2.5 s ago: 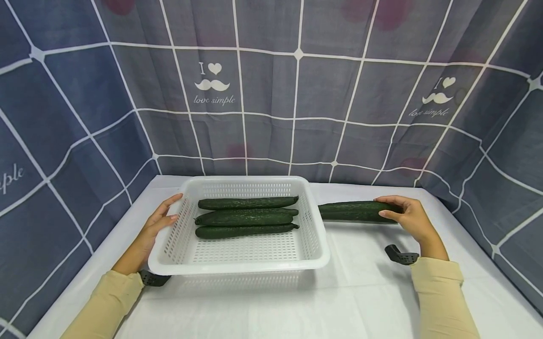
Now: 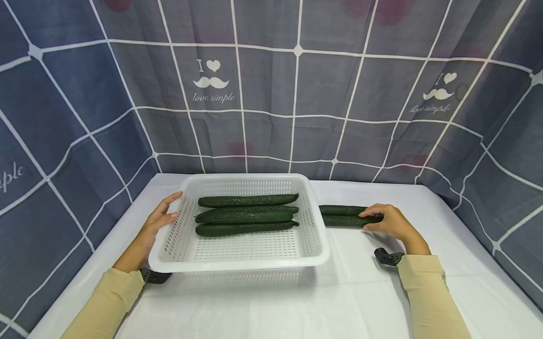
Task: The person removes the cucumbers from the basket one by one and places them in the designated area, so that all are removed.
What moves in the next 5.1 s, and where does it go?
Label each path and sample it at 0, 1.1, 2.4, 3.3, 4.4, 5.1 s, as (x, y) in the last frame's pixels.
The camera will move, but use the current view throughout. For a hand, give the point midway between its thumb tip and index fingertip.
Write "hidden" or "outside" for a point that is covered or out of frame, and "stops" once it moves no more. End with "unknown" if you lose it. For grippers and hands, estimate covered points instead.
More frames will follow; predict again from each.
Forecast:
right hand: (361, 225) (351, 214) (325, 219) (295, 210) (261, 204) (252, 205)

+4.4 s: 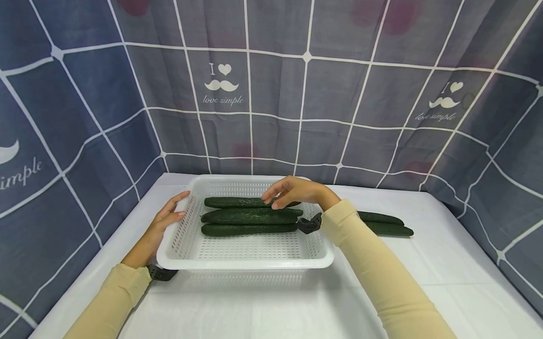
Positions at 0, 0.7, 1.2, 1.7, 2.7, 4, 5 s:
dark green cucumber: (249, 216) (249, 216) (249, 216) (249, 217) (249, 215) (251, 200) (257, 195)
right hand: (266, 205) (258, 206) (255, 214) (257, 219) (253, 217) (254, 200) (271, 196)

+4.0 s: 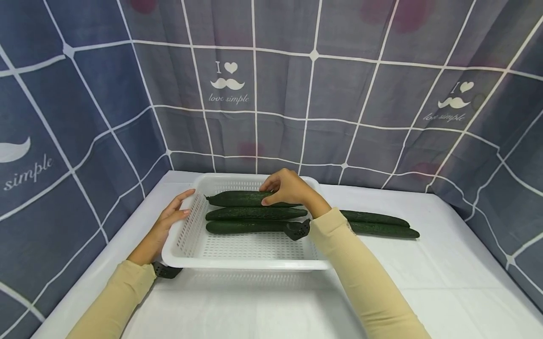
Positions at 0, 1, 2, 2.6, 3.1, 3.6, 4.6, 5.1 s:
dark green cucumber: (256, 199) (263, 195) (298, 200) (314, 206) (333, 210) (347, 216) (371, 218) (375, 220)
right hand: (259, 199) (276, 196) (314, 204) (331, 210) (348, 215) (362, 221) (385, 221) (391, 225)

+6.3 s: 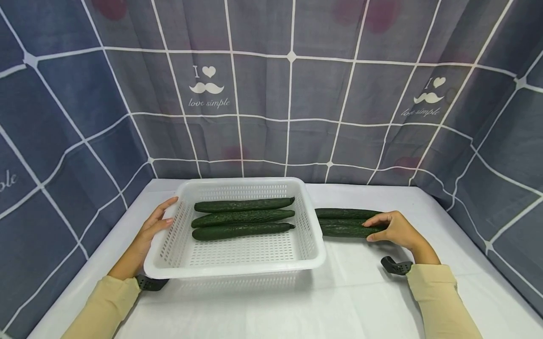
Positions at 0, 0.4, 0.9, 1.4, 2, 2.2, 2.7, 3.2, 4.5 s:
right hand: (365, 235) (362, 237) (362, 239) (362, 237) (360, 229) (359, 228) (352, 227) (343, 229) (318, 224)

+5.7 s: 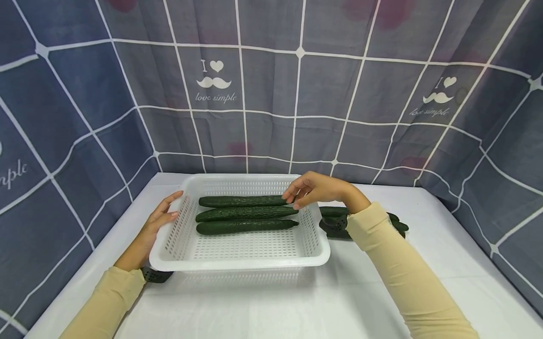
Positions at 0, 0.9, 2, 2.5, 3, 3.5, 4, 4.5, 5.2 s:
curved dark green cucumber: (246, 226) (246, 226) (246, 226) (245, 230) (245, 231) (244, 224) (244, 214) (245, 207) (245, 202)
right hand: (288, 206) (265, 211) (254, 226) (252, 232) (251, 235) (247, 227) (241, 217) (241, 207) (243, 199)

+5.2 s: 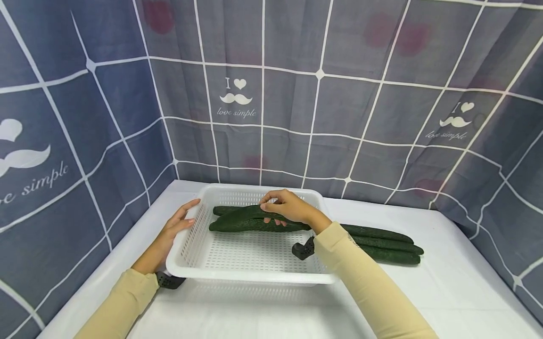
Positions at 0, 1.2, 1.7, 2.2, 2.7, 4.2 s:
curved dark green cucumber: (260, 212) (282, 201) (294, 202) (309, 202) (321, 208) (365, 227)
right hand: (258, 209) (285, 204) (300, 205) (321, 206) (334, 210) (384, 230)

